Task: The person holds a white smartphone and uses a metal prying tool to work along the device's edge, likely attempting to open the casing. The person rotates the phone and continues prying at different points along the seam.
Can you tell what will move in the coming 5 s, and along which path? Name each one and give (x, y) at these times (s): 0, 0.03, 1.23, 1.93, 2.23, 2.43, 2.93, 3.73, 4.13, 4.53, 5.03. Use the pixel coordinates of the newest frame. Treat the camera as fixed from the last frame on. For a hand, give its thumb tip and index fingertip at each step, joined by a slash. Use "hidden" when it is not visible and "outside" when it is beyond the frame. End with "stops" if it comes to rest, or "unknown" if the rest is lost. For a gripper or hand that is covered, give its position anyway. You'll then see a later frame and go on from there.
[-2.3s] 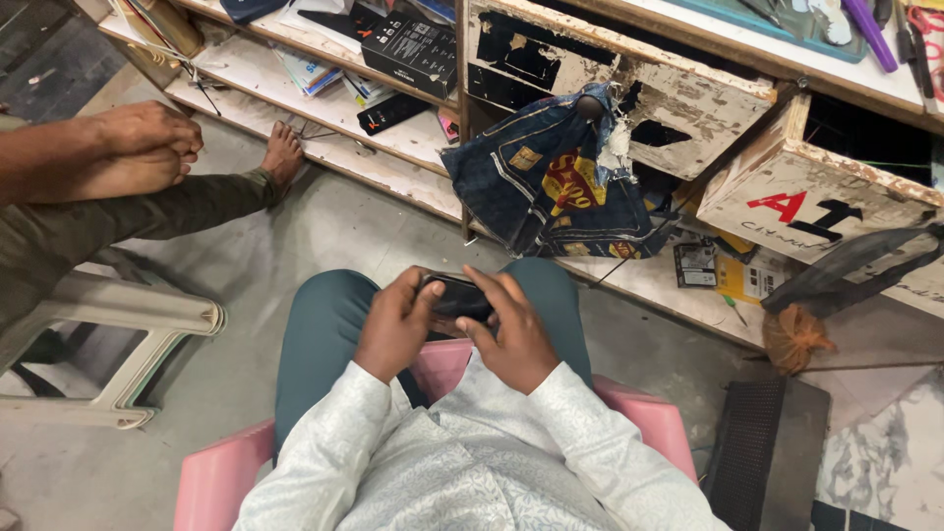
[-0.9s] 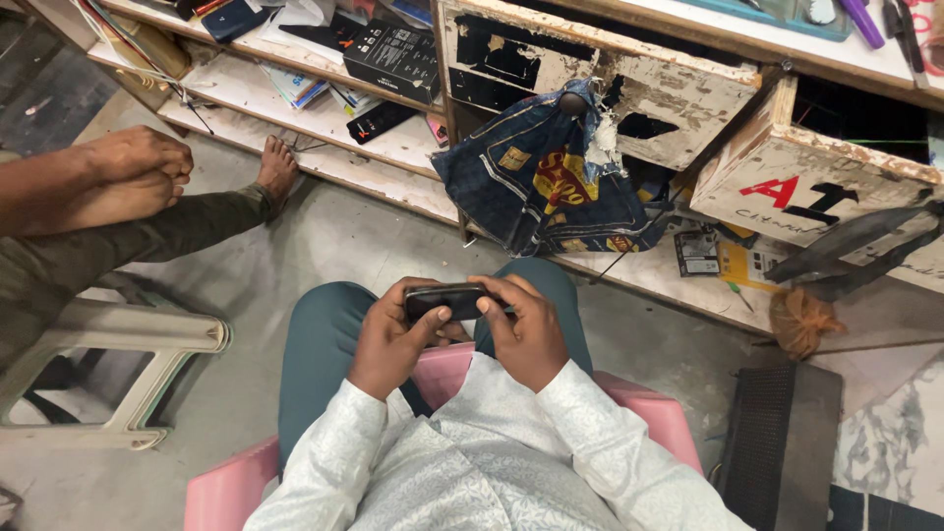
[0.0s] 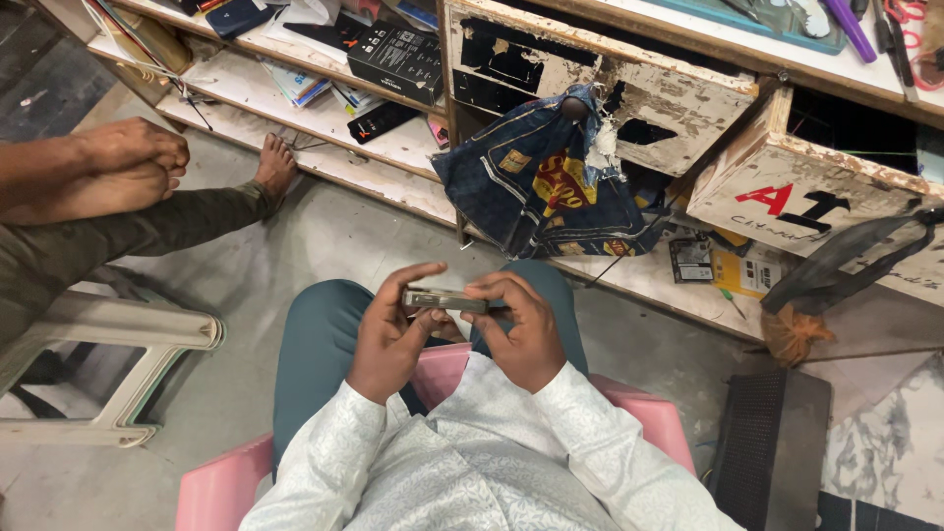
small white smartphone: (445, 301) (445, 300) (449, 306) (451, 323) (456, 325) (453, 324) (456, 323) (461, 305) (460, 310) (458, 316) (437, 309)
left hand: (441, 311)/(433, 267) (441, 310)/(427, 260) (445, 311)/(445, 283) (449, 309)/(439, 295) (455, 315)/(448, 295) (453, 313)/(447, 292) (456, 311)/(451, 292) (447, 309)/(445, 275) (431, 299)/(432, 305) (433, 296)/(443, 303) (403, 283)/(429, 304)
right hand: (467, 316)/(471, 294) (467, 316)/(471, 296) (456, 319)/(454, 297) (433, 355)/(459, 291) (447, 348)/(462, 297) (443, 349)/(460, 296) (445, 344)/(462, 292) (476, 308)/(453, 295) (488, 293)/(455, 323) (480, 296)/(453, 331) (463, 313)/(457, 344)

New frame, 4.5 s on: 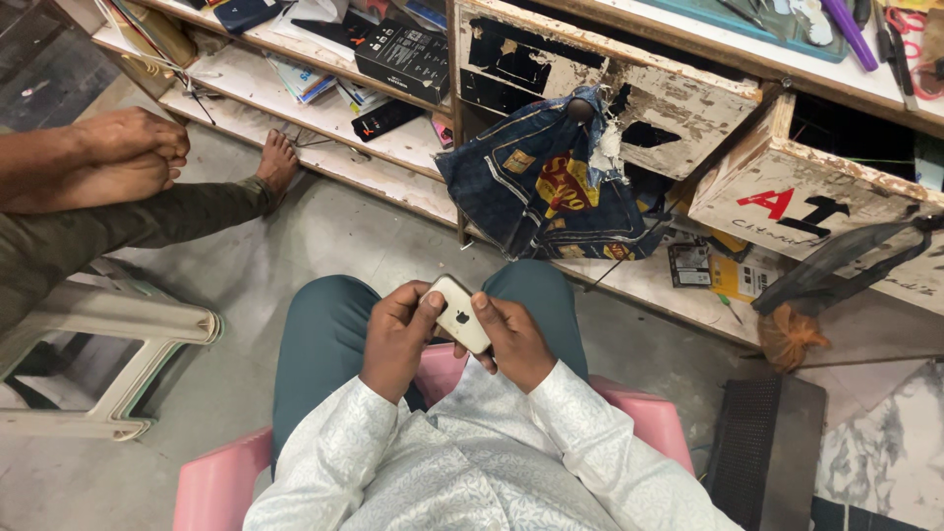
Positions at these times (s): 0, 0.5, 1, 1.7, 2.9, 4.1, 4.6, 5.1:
small white smartphone: (460, 314) (440, 306) (444, 307) (453, 304) (454, 320) (455, 322) (472, 321) (471, 321)
left hand: (436, 294)/(446, 301) (407, 280)/(432, 301) (410, 279)/(435, 301) (431, 302)/(469, 287) (440, 302)/(448, 269) (431, 304)/(458, 302) (458, 316)/(489, 312) (463, 314)/(494, 313)
right hand: (483, 294)/(455, 329) (466, 310)/(459, 342) (472, 307)/(461, 337) (477, 307)/(456, 329) (465, 312)/(455, 342) (454, 334)/(450, 307) (619, 195)/(620, 180) unknown

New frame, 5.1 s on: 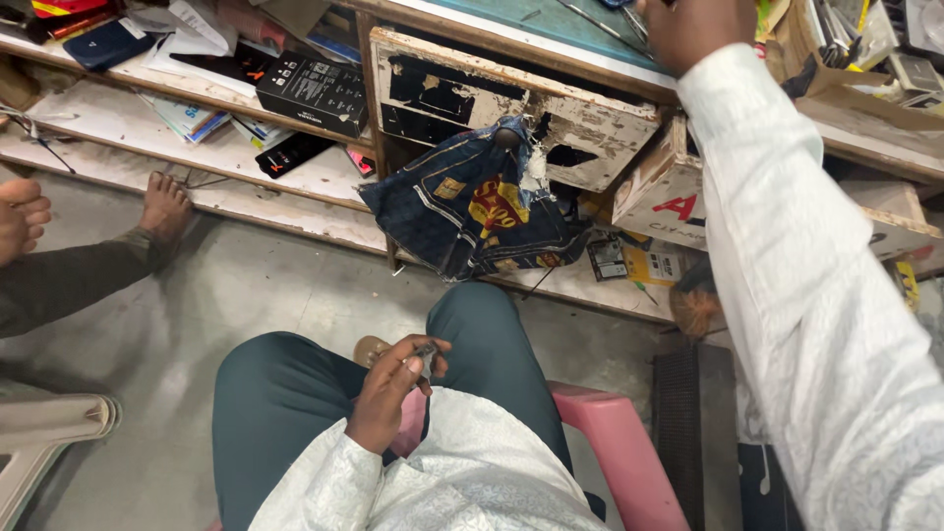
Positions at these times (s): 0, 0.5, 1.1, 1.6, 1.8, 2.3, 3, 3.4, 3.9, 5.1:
small white smartphone: (425, 361) (407, 359) (432, 376) (410, 445) (399, 426) (390, 414) (382, 429) (379, 445) (383, 441) (388, 437)
metal tweezers (prying tool): hidden hidden (723, 145) (512, 396) (498, 397) (474, 397) (460, 418) (458, 395) (470, 406) (478, 386)
left hand: (416, 357)/(445, 349) (394, 346)/(429, 339) (447, 393)/(459, 371) (454, 452)/(435, 432) (435, 430)/(426, 412) (433, 415)/(423, 403) (423, 433)/(407, 412) (427, 447)/(403, 433) (426, 448)/(407, 434) (431, 448)/(414, 433)

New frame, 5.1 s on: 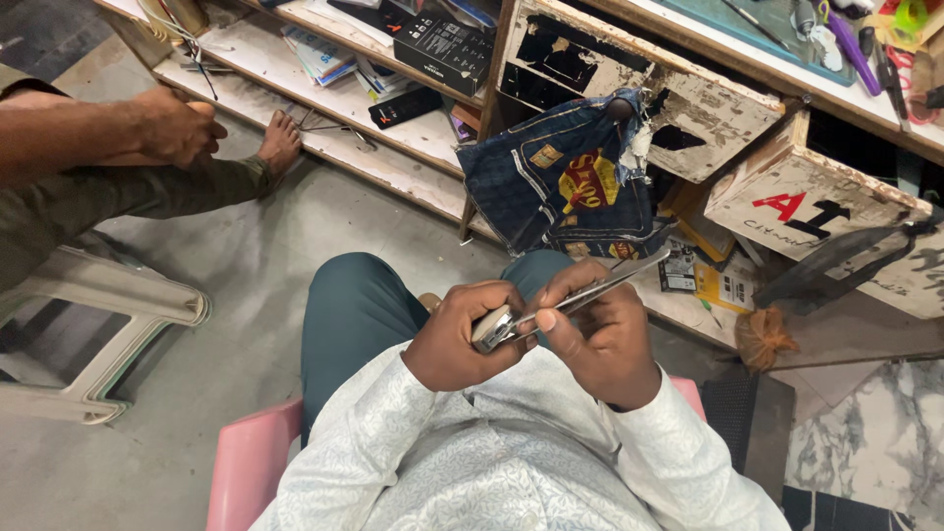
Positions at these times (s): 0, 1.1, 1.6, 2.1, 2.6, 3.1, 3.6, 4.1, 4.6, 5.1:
small white smartphone: (494, 327) (492, 328) (477, 314) (486, 320) stops
metal tweezers (prying tool): (593, 289) (577, 271) (593, 267) (601, 297) (591, 310) (574, 289) (591, 292) (572, 317) (593, 276) (582, 304)
left hand: (532, 345)/(518, 329) (531, 340)/(516, 326) (526, 314)/(515, 309) (520, 322)/(519, 306) (511, 326)/(517, 306) (518, 331)/(514, 316) (508, 333)/(512, 317) (521, 331)/(512, 316) (506, 332)/(512, 317) (506, 331)/(511, 315)
right hand: (542, 319)/(550, 304) (558, 288)/(554, 279) (559, 283)/(561, 271) (549, 315)/(559, 300) (536, 326)/(543, 312) (532, 319)/(534, 310) (541, 315)/(548, 300) (521, 330)/(527, 319) (554, 301)/(558, 290) (527, 324)/(536, 311)

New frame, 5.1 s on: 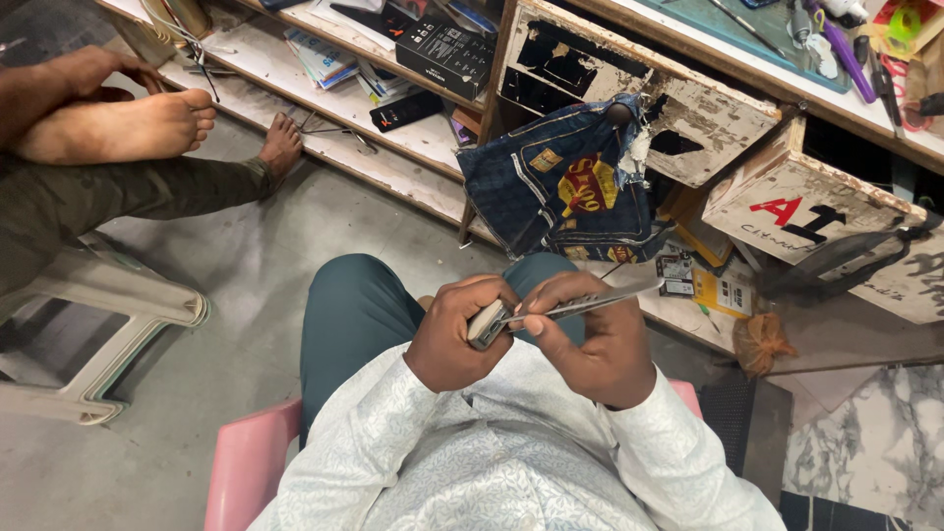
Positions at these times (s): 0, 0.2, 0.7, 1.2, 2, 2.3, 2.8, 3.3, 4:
small white smartphone: (488, 323) (488, 322) (485, 325) (471, 315) (481, 316) (486, 318) (492, 320) stops
metal tweezers (prying tool): (583, 304) (570, 314) (583, 281) (605, 272) (597, 292) (588, 307) (575, 298) (589, 286) (577, 312)
left hand: (506, 332)/(512, 316) (519, 328)/(511, 314) (502, 332)/(506, 316) (520, 322)/(514, 308) (513, 325)/(505, 304) (518, 332)/(510, 304) (521, 337)/(512, 317) stops
right hand: (528, 324)/(537, 311) (524, 328)/(530, 318) (544, 305)/(549, 293) (559, 288)/(565, 277) (549, 312)/(554, 299) (534, 324)/(539, 311) (528, 323)/(533, 315) (548, 308)/(549, 296) (525, 328)/(534, 314)

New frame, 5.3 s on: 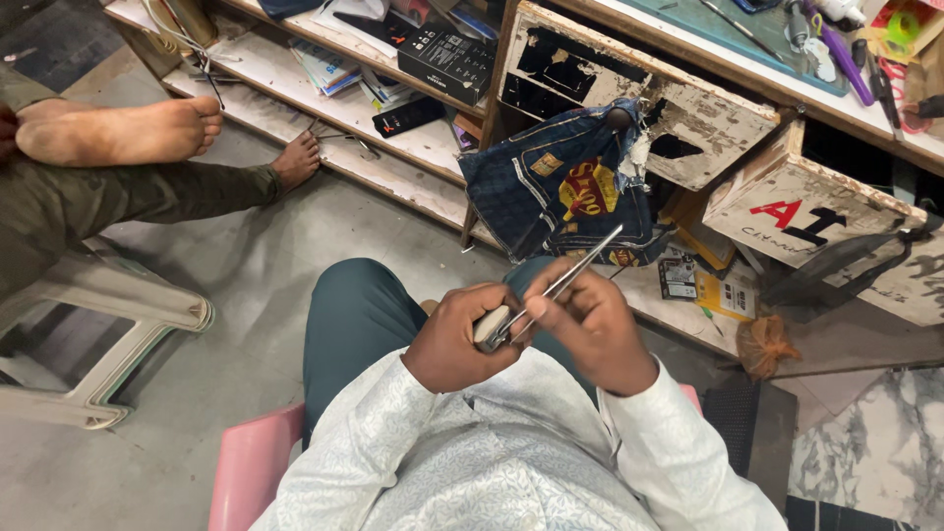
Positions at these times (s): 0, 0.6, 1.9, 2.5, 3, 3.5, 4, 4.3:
small white smartphone: (493, 327) (475, 311) (472, 304) (468, 302) (450, 290) (464, 297) stops
metal tweezers (prying tool): (563, 280) (591, 270) (593, 267) (577, 280) (582, 281) (592, 271) stops
left hand: (523, 344)/(516, 321) (520, 320)/(514, 307) (508, 303)/(510, 293) (493, 302)/(492, 293) (477, 287)/(476, 285) (503, 290)/(501, 287) (504, 293)/(501, 289) (496, 292)/(494, 294)
right hand: (535, 302)/(533, 298) (558, 284)/(555, 277) (550, 278)/(558, 260) (530, 289)/(540, 274) (538, 283)/(547, 270) (558, 268)/(560, 259) stops

